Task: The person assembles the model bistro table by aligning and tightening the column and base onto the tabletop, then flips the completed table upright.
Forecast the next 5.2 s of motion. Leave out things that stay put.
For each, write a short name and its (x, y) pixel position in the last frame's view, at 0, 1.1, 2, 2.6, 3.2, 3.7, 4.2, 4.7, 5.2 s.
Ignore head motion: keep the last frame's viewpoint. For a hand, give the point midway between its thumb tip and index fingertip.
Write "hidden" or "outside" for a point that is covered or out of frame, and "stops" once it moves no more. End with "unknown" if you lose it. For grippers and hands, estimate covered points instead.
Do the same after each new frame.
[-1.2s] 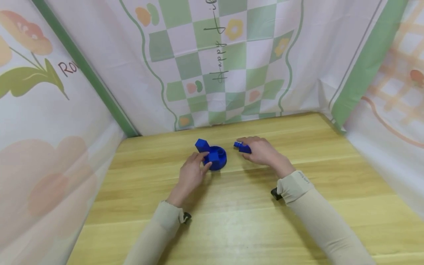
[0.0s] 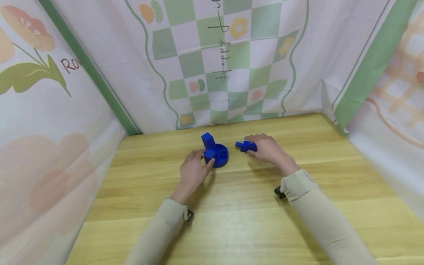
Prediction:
blue square table leg with threaded tip: (247, 146) (248, 146) (248, 145) (250, 142) (246, 142) (242, 143) (236, 145) (230, 147) (227, 150)
right hand: (255, 145) (262, 146) (262, 145) (262, 139) (256, 136) (250, 137) (244, 139) (237, 143) (233, 145)

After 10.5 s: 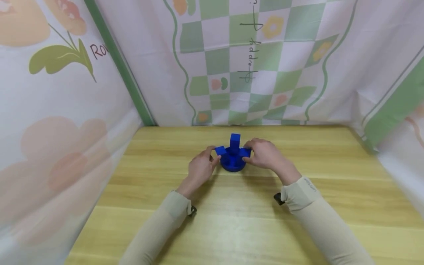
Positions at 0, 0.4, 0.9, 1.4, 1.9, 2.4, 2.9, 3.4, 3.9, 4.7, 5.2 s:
blue round tabletop with two legs attached: (233, 160) (233, 160) (233, 160) (233, 160) (233, 161) (233, 161) (233, 161) (234, 160) (234, 155) (233, 150) (237, 148)
blue square table leg with threaded tip: (243, 155) (243, 157) (243, 157) (242, 157) (242, 157) (243, 158) (243, 158) (243, 156) (244, 152) (245, 140) (247, 135)
left hand: (227, 152) (227, 152) (227, 152) (227, 154) (229, 162) (230, 164) (230, 163) (231, 162) (232, 158) (232, 156) (235, 154)
right hand: (253, 155) (252, 156) (252, 157) (255, 157) (255, 160) (254, 164) (253, 164) (253, 162) (254, 161) (254, 151) (260, 151)

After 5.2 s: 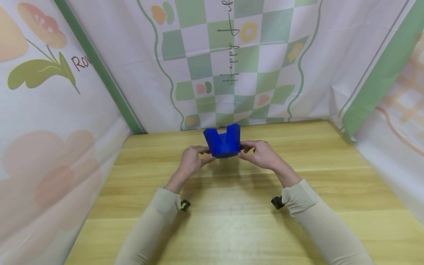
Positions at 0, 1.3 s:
blue square table leg with threaded tip: (233, 135) (240, 141)

